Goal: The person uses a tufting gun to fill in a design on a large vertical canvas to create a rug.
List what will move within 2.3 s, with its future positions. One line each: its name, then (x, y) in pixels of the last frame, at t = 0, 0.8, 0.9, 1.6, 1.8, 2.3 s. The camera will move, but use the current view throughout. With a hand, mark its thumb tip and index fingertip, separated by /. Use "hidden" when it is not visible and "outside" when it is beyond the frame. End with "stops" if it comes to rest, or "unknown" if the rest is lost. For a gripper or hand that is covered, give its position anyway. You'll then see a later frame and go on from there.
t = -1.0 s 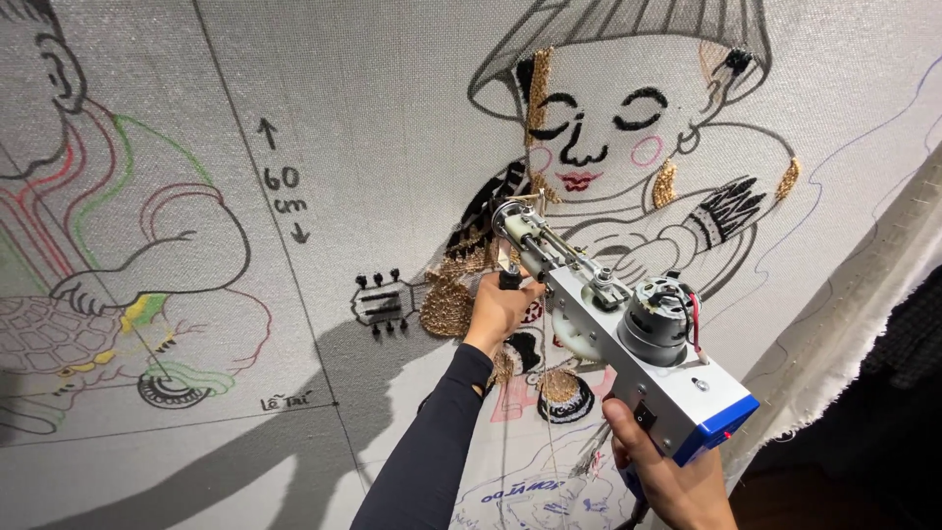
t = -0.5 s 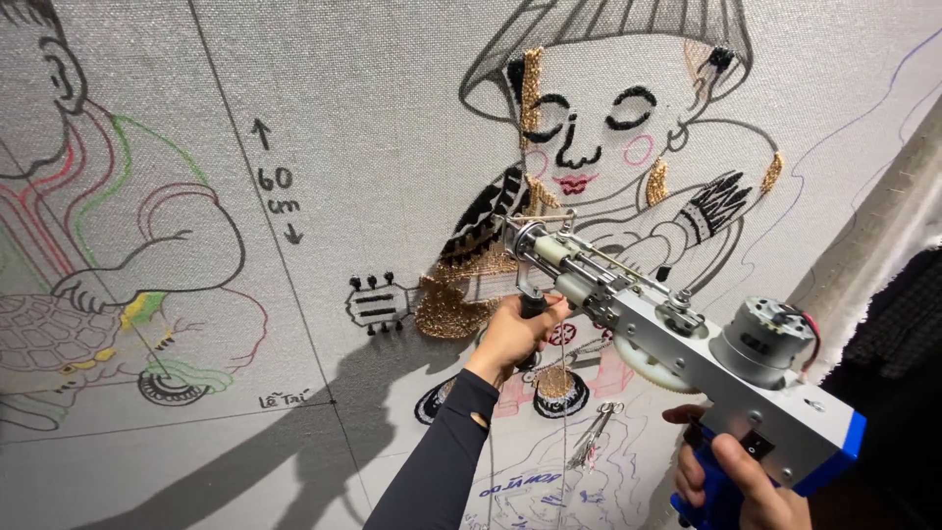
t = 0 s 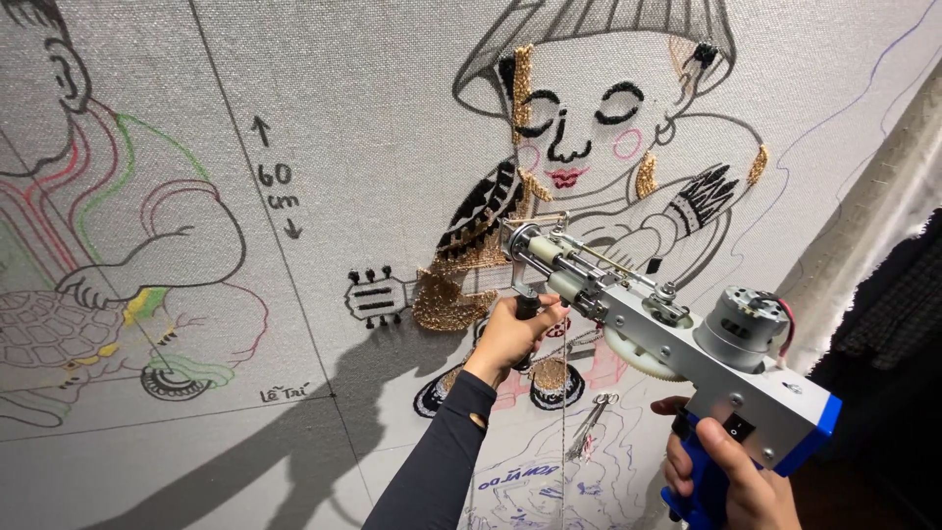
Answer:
silver and blue tufting gun: (684, 353) (667, 343) (650, 337) (618, 329) (625, 327) (640, 329)
left hand: (565, 310)/(560, 305) (557, 305)/(555, 303) (549, 299)/(546, 298) (536, 287)/(530, 298) (538, 280)/(534, 289) (545, 288)/(543, 285)
right hand: (705, 419)/(666, 410) (671, 402)/(652, 402) (645, 398)/(639, 400) (609, 389)/(619, 417) (611, 386)/(620, 419) (633, 390)/(638, 403)

